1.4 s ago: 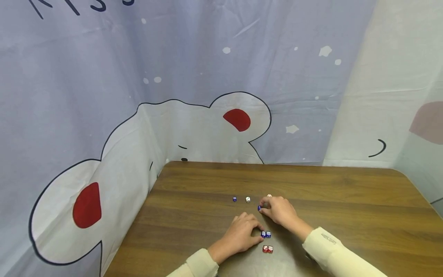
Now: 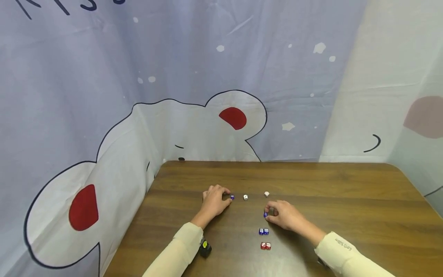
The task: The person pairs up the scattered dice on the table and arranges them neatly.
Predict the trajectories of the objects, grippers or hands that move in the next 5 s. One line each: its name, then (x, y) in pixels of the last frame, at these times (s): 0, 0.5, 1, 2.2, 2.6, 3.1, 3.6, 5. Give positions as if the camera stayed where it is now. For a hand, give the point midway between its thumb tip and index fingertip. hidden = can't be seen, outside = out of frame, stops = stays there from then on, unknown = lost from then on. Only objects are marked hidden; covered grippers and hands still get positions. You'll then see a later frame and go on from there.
small blue die: (232, 198) (232, 197) (235, 202) (251, 215) (254, 218) (257, 218) (259, 220) (262, 219)
left hand: (229, 195) (231, 197) (234, 202) (248, 215) (251, 217) (254, 219) (256, 219) (258, 219)

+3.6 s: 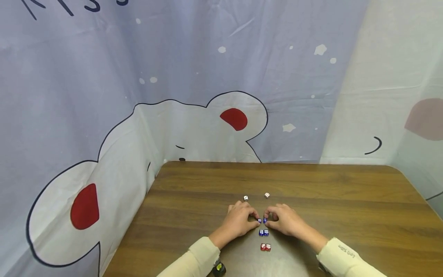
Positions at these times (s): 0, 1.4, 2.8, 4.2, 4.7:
white die: (246, 199) (246, 199) (246, 198) (251, 202) (253, 204)
left hand: (256, 220) (258, 220) (243, 197) (249, 202) (251, 204)
right hand: (263, 220) (263, 220) (263, 221) (263, 216) (265, 206)

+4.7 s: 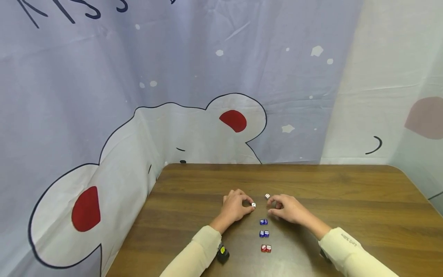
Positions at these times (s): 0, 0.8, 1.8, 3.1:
white die: (267, 196) (267, 196) (267, 197) (266, 209)
right hand: (265, 206) (265, 196) (265, 197) (265, 208)

